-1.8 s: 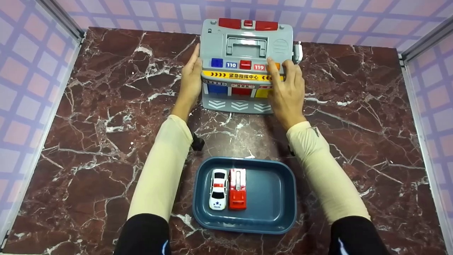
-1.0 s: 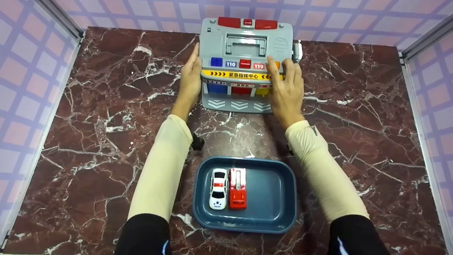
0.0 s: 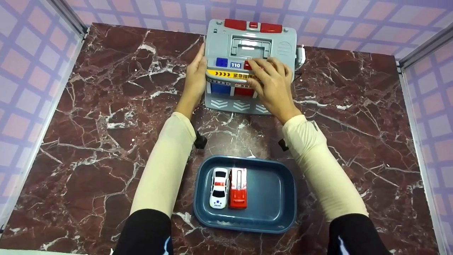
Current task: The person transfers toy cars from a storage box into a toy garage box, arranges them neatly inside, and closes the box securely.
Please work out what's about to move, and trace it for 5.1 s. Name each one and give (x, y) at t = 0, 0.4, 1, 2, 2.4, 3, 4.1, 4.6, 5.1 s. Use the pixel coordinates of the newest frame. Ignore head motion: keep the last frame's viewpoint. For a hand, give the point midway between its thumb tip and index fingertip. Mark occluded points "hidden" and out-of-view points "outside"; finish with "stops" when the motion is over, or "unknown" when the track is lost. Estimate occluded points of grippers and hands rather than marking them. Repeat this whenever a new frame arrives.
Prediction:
right hand: (245, 67) (247, 65) (247, 64) (249, 90) (244, 136) (243, 163) (236, 177) (238, 180) (237, 187)

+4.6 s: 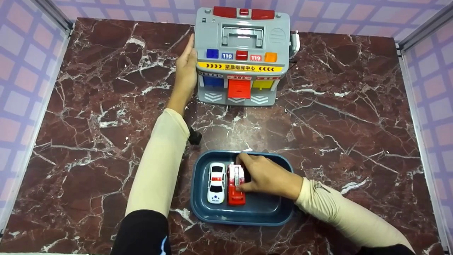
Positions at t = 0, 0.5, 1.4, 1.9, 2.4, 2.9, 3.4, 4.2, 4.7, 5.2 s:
red toy fire truck: (236, 184) (237, 191) (236, 192) (240, 191) (244, 178) (247, 166) (248, 155) (249, 138) (247, 129) (246, 122)
right hand: (235, 174) (235, 181) (232, 184) (238, 181) (244, 168) (247, 156) (249, 146) (251, 128) (248, 120) (248, 113)

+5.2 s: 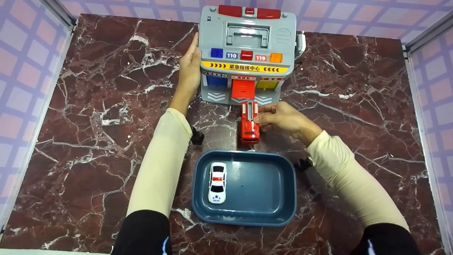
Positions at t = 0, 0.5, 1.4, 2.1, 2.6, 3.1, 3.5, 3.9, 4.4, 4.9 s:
red toy fire truck: (250, 123) (249, 118) (243, 115) (242, 112) (241, 111) (242, 110) (241, 109) stops
right hand: (252, 114) (252, 110) (246, 104) (245, 102) (243, 99) (245, 97) (246, 96) (246, 94) (245, 88) (246, 85)

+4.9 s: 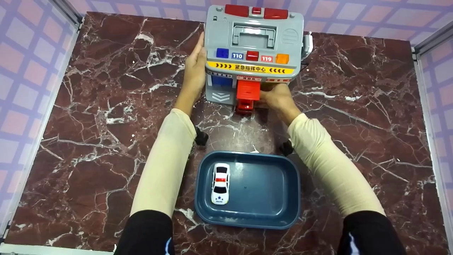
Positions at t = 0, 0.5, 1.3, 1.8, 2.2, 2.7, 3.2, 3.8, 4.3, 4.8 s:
right hand: (251, 86) (252, 86) (251, 92) (250, 99) (252, 96) (251, 93) (252, 88) (252, 85) stops

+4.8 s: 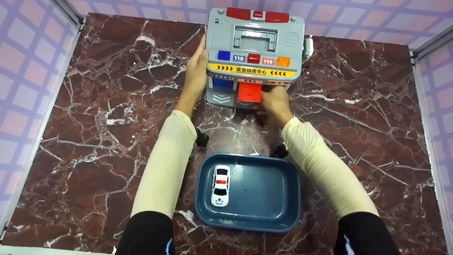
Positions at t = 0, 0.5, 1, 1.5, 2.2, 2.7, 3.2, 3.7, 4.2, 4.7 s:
right hand: (254, 87) (254, 87) (254, 86) (255, 87) (261, 71) (250, 69) (253, 67) (255, 65) (256, 65) (258, 63)

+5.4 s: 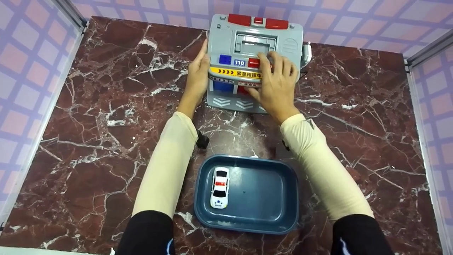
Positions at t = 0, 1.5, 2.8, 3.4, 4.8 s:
right hand: (248, 69) (221, 76) (220, 177) (220, 183) (220, 170)

